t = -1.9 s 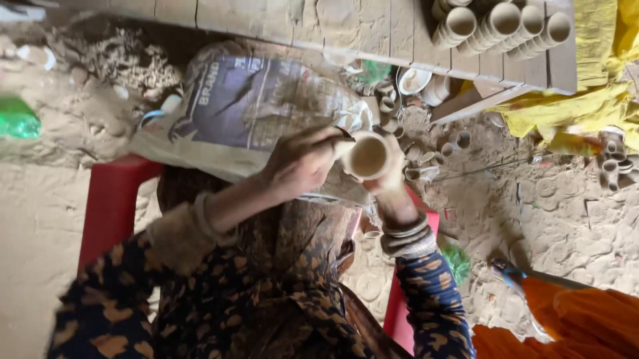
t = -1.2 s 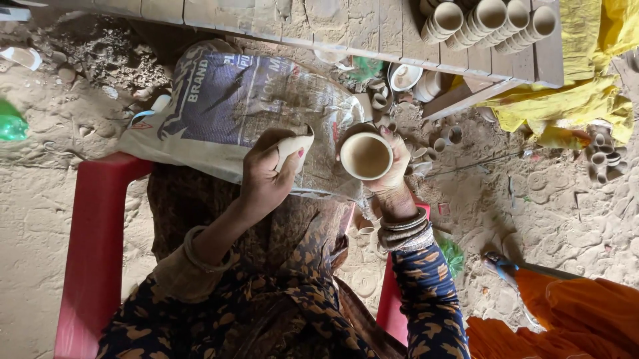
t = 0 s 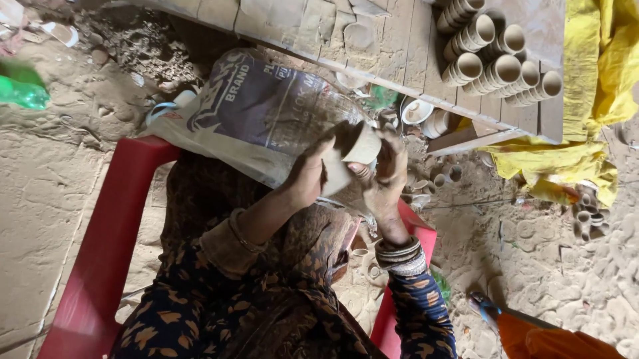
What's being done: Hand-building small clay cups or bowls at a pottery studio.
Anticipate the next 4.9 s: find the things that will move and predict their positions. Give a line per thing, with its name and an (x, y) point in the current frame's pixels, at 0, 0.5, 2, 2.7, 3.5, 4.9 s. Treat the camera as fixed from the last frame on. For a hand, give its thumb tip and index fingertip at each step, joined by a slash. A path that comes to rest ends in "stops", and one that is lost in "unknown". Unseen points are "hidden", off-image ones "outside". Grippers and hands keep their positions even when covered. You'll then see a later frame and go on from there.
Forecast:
small ribbed clay cup: (361, 146) (370, 162) (372, 151) (369, 150) (393, 178) (396, 174)
piece of sandpaper: (336, 165) (335, 146) (342, 150) (346, 149) (357, 196) (365, 186)
left hand: (326, 140)/(355, 129) (317, 140)/(332, 124) (367, 162)/(367, 134) (361, 147)/(363, 134) (368, 194)/(376, 171) (386, 214)/(399, 194)
right hand: (353, 167)/(386, 134) (361, 175)/(401, 146) (367, 169)/(369, 159) (366, 169)/(367, 160) (423, 164)/(403, 163) (413, 164)/(404, 158)

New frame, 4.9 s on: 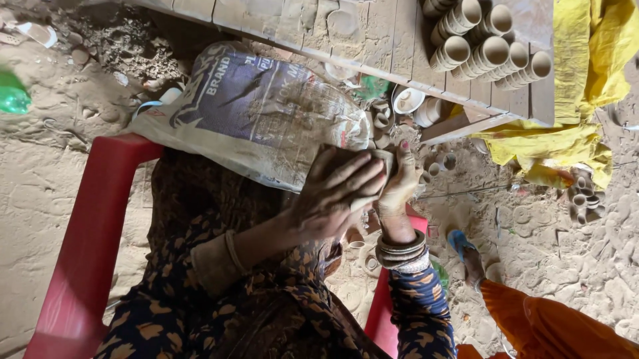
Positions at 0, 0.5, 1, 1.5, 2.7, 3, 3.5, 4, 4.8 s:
small ribbed clay cup: (382, 165) (374, 167) (383, 161) (368, 169) (378, 169) (376, 168) (377, 182) (380, 187) (387, 175)
piece of sandpaper: (349, 177) (358, 161) (348, 170) (340, 143) (334, 172) (331, 173) (337, 182) (310, 174) (309, 163)
left hand: (372, 204)/(384, 183) (373, 170)/(380, 156) (374, 197)/(384, 168) (355, 157)/(362, 137) (360, 187)/(368, 168) (360, 174)/(369, 163) (359, 188)/(371, 179) (327, 180)/(337, 164) (315, 170)/(327, 150)
right hand: (398, 153)/(389, 148) (391, 148)/(387, 142) (392, 154)/(393, 145) (399, 148)/(392, 135) (407, 152)/(387, 168) (401, 153)/(387, 170) (411, 156)/(383, 169) (428, 150)/(394, 174) (424, 141)/(402, 162)

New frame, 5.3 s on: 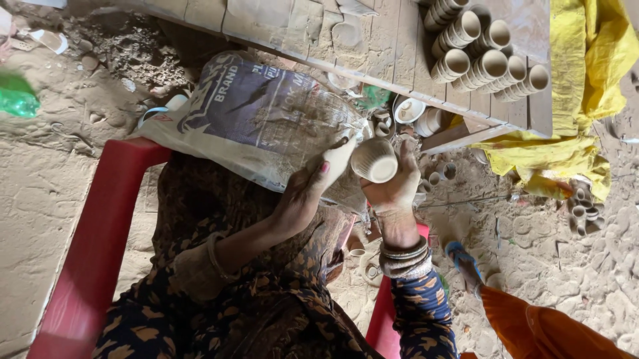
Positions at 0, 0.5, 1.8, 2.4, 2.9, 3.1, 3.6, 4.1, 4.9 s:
small ribbed clay cup: (374, 161) (348, 145) (348, 157) (351, 153) (361, 152) (361, 160) (341, 168) (357, 156) (363, 155)
piece of sandpaper: (335, 160) (317, 160) (340, 133) (309, 134) (330, 154) (344, 147) (322, 128) (327, 136) (337, 173)
left hand: (323, 167)/(339, 145) (302, 147)/(319, 133) (342, 137)/(337, 102) (308, 129)/(311, 103) (326, 152)/(337, 123) (357, 170)/(359, 136) (316, 122)/(327, 91) (315, 134)/(333, 107) (350, 177)/(354, 152)
right hand: (407, 145)/(383, 138) (369, 157)/(365, 145) (345, 171)/(342, 166) (358, 172)/(357, 153) (356, 177)/(364, 160) (347, 181)/(348, 177) (349, 184)/(350, 173) (356, 179)/(363, 157) (354, 173)/(358, 159)

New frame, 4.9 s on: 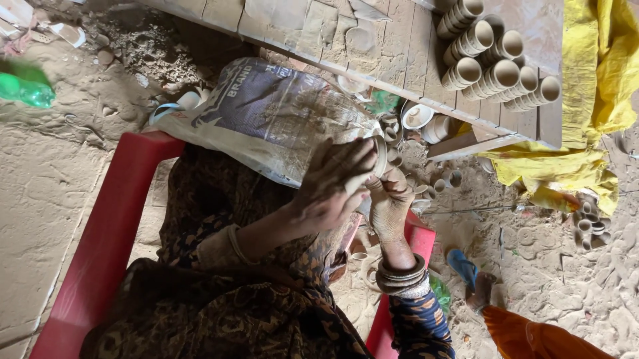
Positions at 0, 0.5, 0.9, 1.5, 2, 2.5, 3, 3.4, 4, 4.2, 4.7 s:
small ribbed clay cup: (376, 159) (375, 161) (367, 164) (358, 169) (355, 168) (352, 167) (368, 163) (362, 168) (363, 164) (370, 162) (370, 163)
piece of sandpaper: (351, 175) (357, 169) (352, 164) (338, 154) (359, 154) (329, 171) (341, 149) (350, 151) (348, 139) (341, 139) (359, 181)
left hand: (363, 180)/(369, 155) (365, 172)/(373, 147) (362, 163)/(368, 143) (335, 144)/(356, 136) (371, 170)/(373, 137) (338, 157)/(349, 136) (337, 162)/(348, 127) (347, 145)/(353, 112) (336, 129)/(360, 106) (328, 144)/(353, 108) (378, 187)/(382, 150)
right hand: (367, 177)/(371, 163) (369, 178)/(370, 168) (366, 184)/(364, 175) (355, 188)/(359, 172) (354, 188)/(353, 186) (352, 186)/(350, 177) (366, 187)/(373, 168) (354, 190)/(356, 183) (363, 188)/(369, 171) (375, 184)/(379, 167) (364, 187)/(363, 181)

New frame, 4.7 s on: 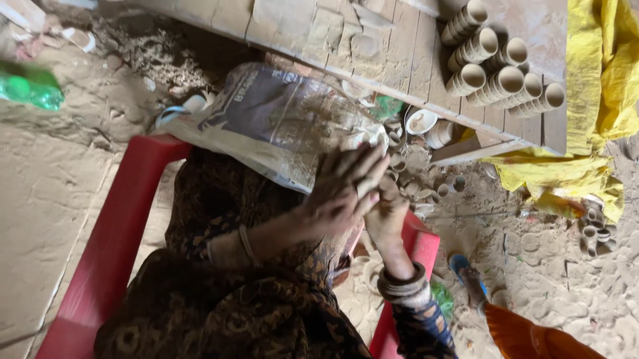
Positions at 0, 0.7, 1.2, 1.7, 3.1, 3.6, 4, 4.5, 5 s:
piece of sandpaper: (361, 182) (341, 166) (353, 173) (348, 174) (349, 178) (330, 159) (342, 172) (337, 167) (337, 178)
left hand: (380, 187)/(385, 150) (349, 171)/(358, 139) (373, 185)/(378, 159) (371, 173)/(368, 148) (343, 172)/(352, 159) (336, 160)/(344, 134) (366, 182)/(377, 162) (359, 175)/(371, 155) (362, 167)/(367, 162)
right hand: (366, 187)/(365, 181) (371, 188)/(371, 179) (375, 184)/(374, 177) (371, 181)/(369, 173) (372, 183)/(369, 181) (378, 184)/(377, 172) (377, 182)/(376, 189) (374, 183)/(373, 186) (374, 182)/(373, 178)

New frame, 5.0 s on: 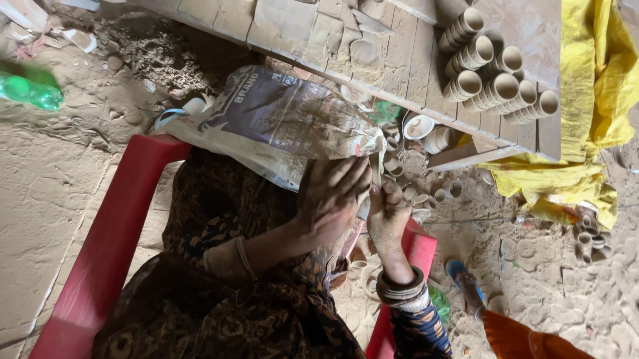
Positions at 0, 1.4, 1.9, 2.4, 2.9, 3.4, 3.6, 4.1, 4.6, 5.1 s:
small ribbed clay cup: (374, 171) (363, 174) (369, 170) (361, 173) (373, 166) (367, 170) (360, 172) (365, 178) (347, 198) (338, 201)
piece of sandpaper: (336, 182) (324, 130) (351, 149) (317, 130) (333, 158) (343, 166) (342, 182) (348, 206) (339, 167) (339, 170)
left hand: (362, 171)/(367, 166) (314, 132)/(330, 108) (368, 161)/(370, 127) (306, 122)/(325, 104) (320, 147)/(342, 126) (343, 175)/(355, 139) (344, 182)/(348, 146) (345, 182)/(349, 154) (318, 163)/(339, 163) (323, 161)/(342, 145)
right hand: (373, 186)/(372, 182) (382, 189)/(377, 177) (369, 190)/(366, 187) (383, 185)/(376, 173) (395, 180)/(388, 162) (374, 188)/(375, 172) (351, 192)/(355, 186) (357, 197)/(354, 209) (342, 208)/(345, 208) (337, 218)/(334, 219)

